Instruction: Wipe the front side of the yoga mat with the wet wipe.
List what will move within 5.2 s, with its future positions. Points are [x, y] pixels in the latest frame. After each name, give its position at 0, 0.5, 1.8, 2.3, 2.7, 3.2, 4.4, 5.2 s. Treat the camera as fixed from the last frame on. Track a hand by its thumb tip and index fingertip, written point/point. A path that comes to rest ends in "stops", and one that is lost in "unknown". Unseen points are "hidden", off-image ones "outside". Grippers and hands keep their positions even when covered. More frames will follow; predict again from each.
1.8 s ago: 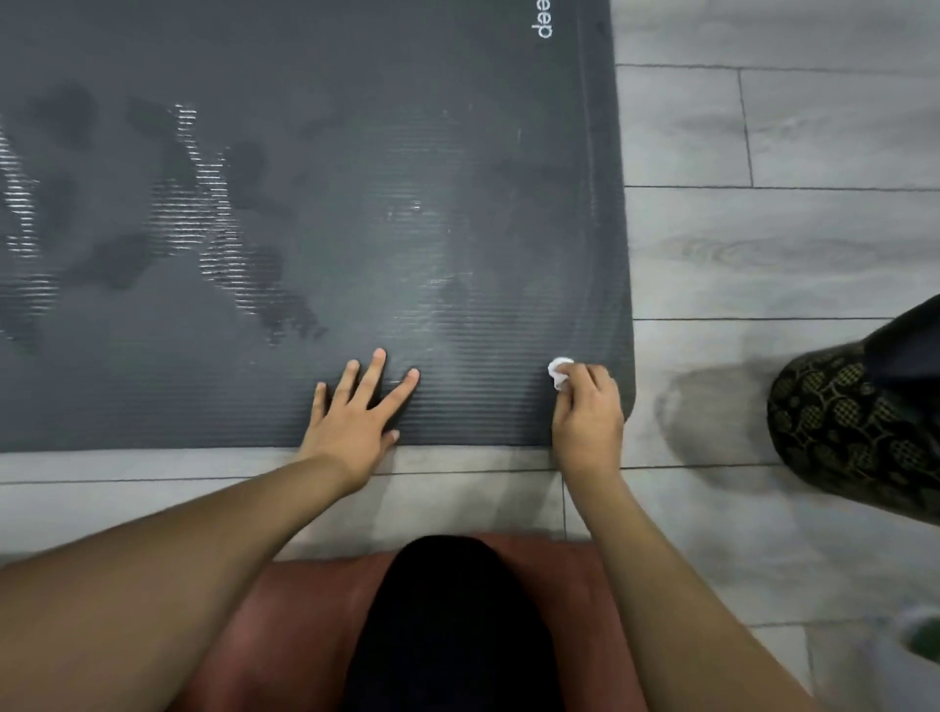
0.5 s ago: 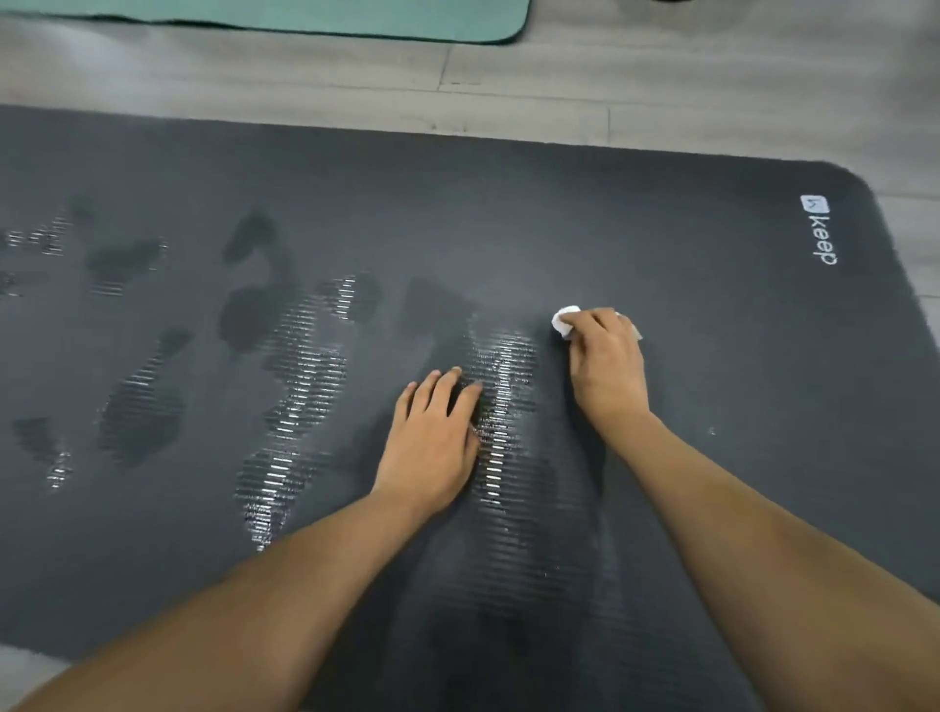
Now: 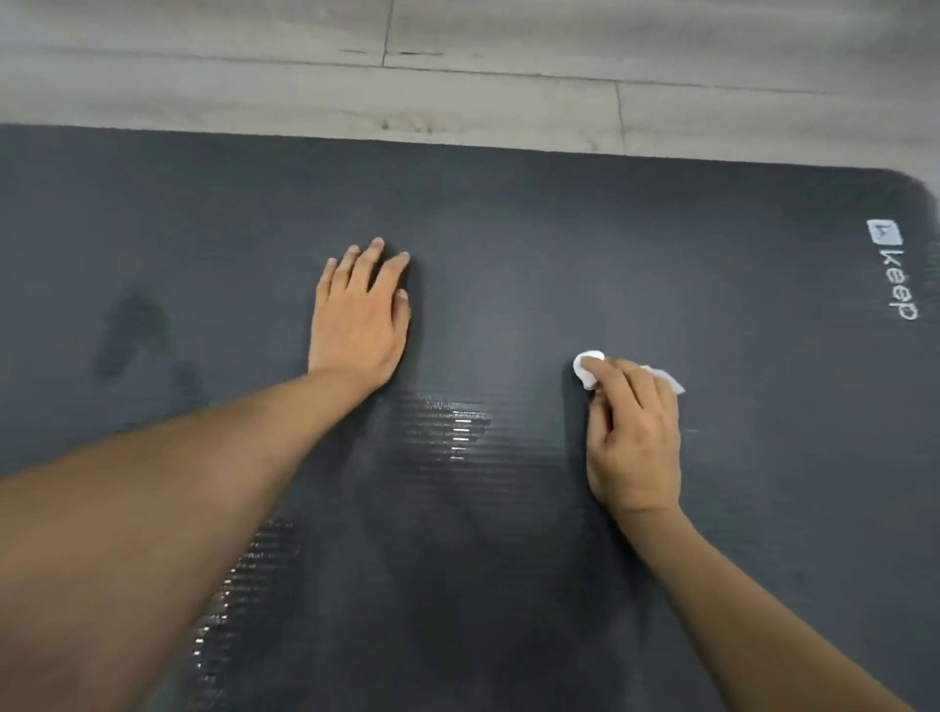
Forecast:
white wet wipe: [599, 368] [596, 358] [490, 194] [703, 232] [691, 229] [676, 227] [691, 285] [671, 311]
left hand: [394, 296]/[394, 264] [400, 283]/[399, 241] [399, 280]/[399, 241] [399, 278]/[403, 239] [387, 366]/[371, 337] [393, 468]/[376, 406] stops
right hand: [613, 397]/[591, 364] [613, 374]/[592, 345] [483, 220]/[472, 209] [687, 259]/[678, 228] [692, 251]/[689, 232] [664, 244]/[656, 231] [689, 305]/[679, 286] [659, 326]/[655, 315]

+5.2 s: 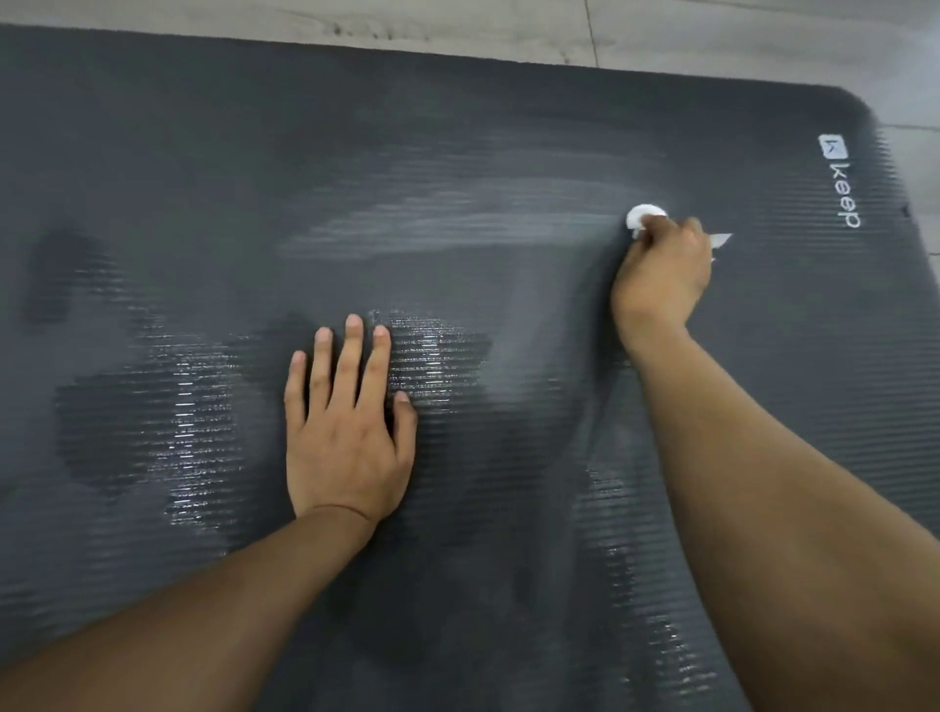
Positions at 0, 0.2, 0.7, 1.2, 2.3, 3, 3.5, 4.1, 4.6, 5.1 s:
white wet wipe: [658, 223] [375, 256] [652, 273] [650, 270] [323, 387] [437, 412] [362, 494] [480, 480] [711, 484] [645, 505]
left hand: [393, 392]/[368, 330] [395, 400]/[367, 343] [372, 423]/[368, 371] outside/[378, 524] [424, 706]/[372, 515] outside/[378, 516] outside/[363, 541] outside/[384, 699] outside/[384, 693] outside/[389, 683]
right hand: [647, 239]/[640, 230] [374, 283]/[359, 279] [645, 291]/[634, 272] [650, 296]/[630, 278] [336, 433]/[310, 431] [448, 446]/[425, 432] [371, 533]/[346, 531] [498, 527]/[471, 506] [720, 521]/[694, 516] [651, 550]/[624, 534]

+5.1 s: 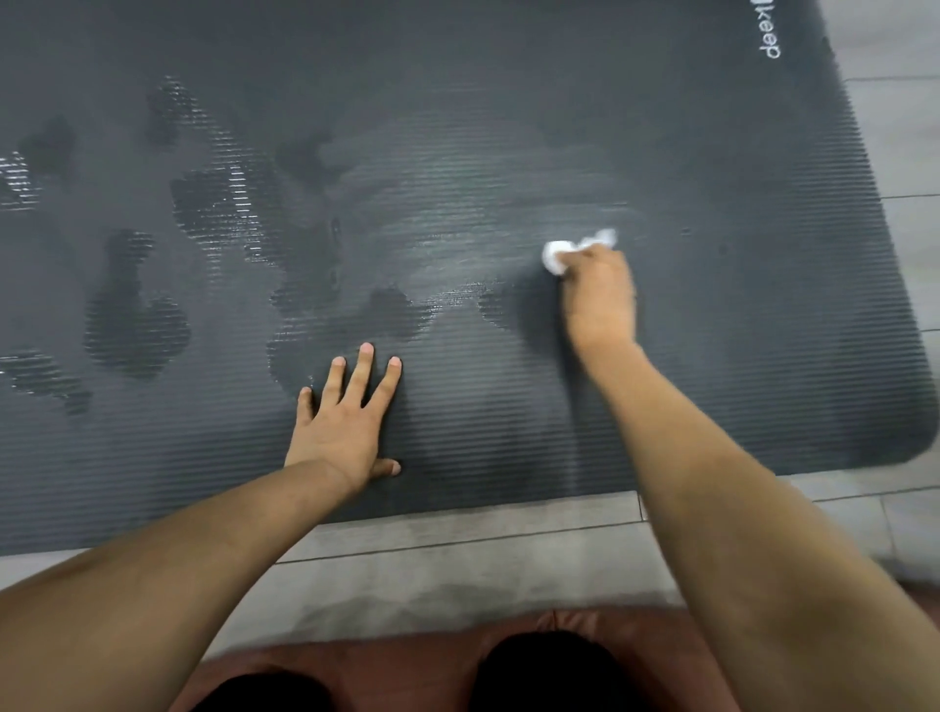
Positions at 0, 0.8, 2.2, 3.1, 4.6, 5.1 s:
white wet wipe: [573, 250] [634, 285] [492, 382] [732, 222] [635, 427] [613, 438]
left hand: [402, 461]/[392, 352] [403, 465]/[393, 355] [431, 478]/[458, 360] [491, 454]/[499, 334] [405, 511]/[404, 401] [404, 508]/[399, 400]
right hand: [578, 283]/[561, 278] [640, 319]/[618, 314] [501, 421]/[488, 403] [748, 237]/[736, 233] [652, 438]/[647, 424] [622, 459]/[613, 443]

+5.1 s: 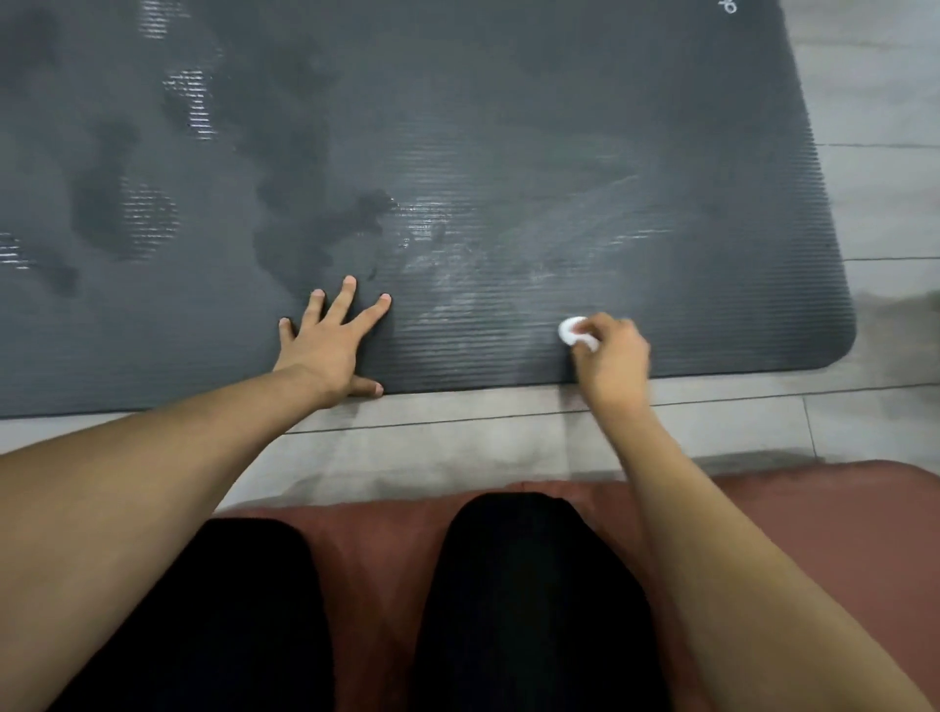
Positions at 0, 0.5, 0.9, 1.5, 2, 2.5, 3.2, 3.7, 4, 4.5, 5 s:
white wet wipe: [577, 332] [427, 307] [518, 194] [487, 179] [554, 217] [544, 275] [332, 57] [337, 45] [339, 52] outside outside
left hand: [385, 391]/[384, 291] [385, 389]/[383, 290] [383, 387]/[380, 288] [382, 386]/[384, 291] [382, 387]/[383, 290] [345, 343]/[355, 298] [156, 126]/[163, 104] [128, 61]/[123, 28] stops
right hand: [584, 349]/[577, 337] [441, 330]/[431, 326] [522, 218]/[502, 213] [490, 216]/[479, 208] [570, 246]/[559, 246] [557, 296]/[546, 281] [342, 75]/[333, 62] [345, 65]/[338, 51] [346, 72]/[336, 49] outside outside

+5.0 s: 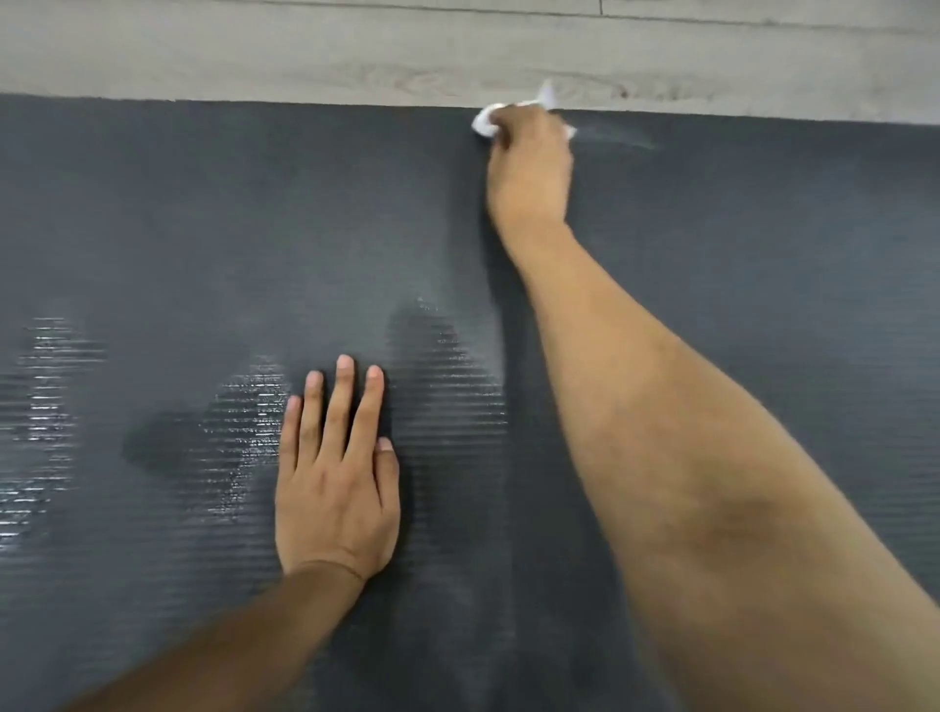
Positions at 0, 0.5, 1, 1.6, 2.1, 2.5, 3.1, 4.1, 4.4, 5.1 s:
white wet wipe: [507, 116] [664, 116] [630, 142] [527, 178] [345, 264] [709, 233] [710, 271] [742, 326] [734, 325] [733, 410]
left hand: [377, 440]/[364, 372] [376, 441]/[363, 373] [375, 441]/[363, 372] [374, 441]/[362, 373] [371, 441]/[361, 375] [371, 438]/[362, 370] [368, 438]/[356, 370] [370, 540]/[367, 470] [403, 581]/[386, 467] [405, 575]/[391, 462]
right hand: [519, 149]/[487, 141] [681, 150]/[649, 129] [637, 174]/[615, 179] [531, 217]/[511, 209] [361, 307]/[345, 303] [713, 259]/[692, 235] [730, 306]/[702, 286] [751, 356]/[730, 322] [746, 355]/[723, 329] [745, 459]/[720, 430]

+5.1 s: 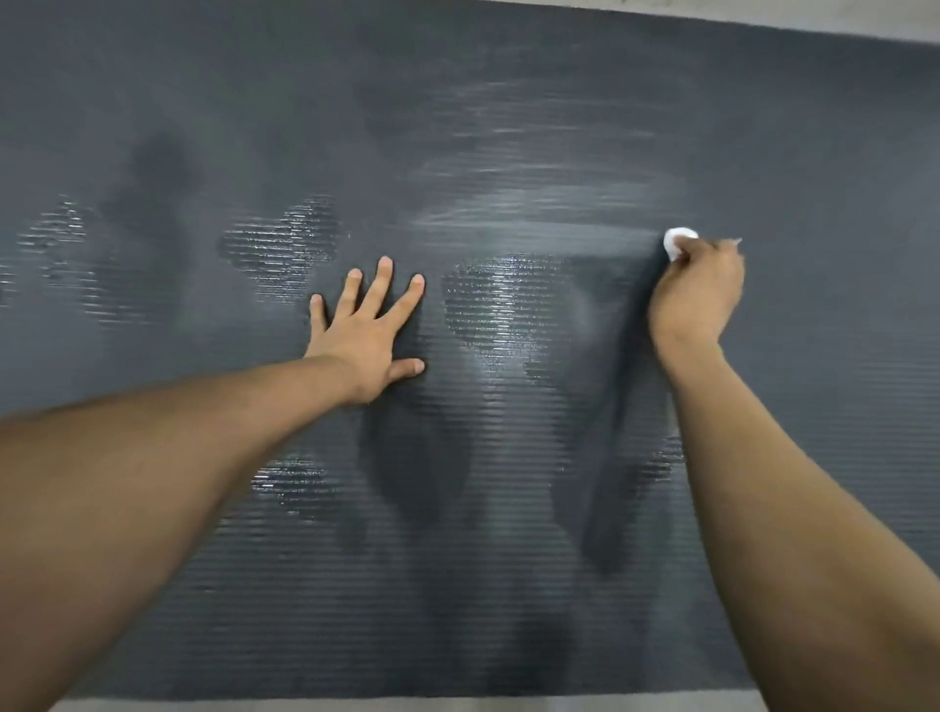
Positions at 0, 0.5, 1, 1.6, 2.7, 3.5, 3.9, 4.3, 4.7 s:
white wet wipe: [684, 242] [636, 272] [631, 276] [471, 261] [665, 341] [630, 347] [617, 365] [462, 436] [739, 376]
left hand: [426, 359]/[417, 272] [425, 361]/[417, 274] [425, 359]/[416, 272] [422, 361]/[414, 274] [422, 367]/[416, 275] [462, 629]/[435, 498] stops
right hand: [690, 279]/[675, 264] [661, 289]/[648, 279] [647, 288]/[632, 264] [483, 295]/[467, 282] [691, 363]/[679, 344] [633, 376]/[623, 352] [624, 392]/[614, 384] [465, 472]/[448, 461] [731, 402]/[706, 382]

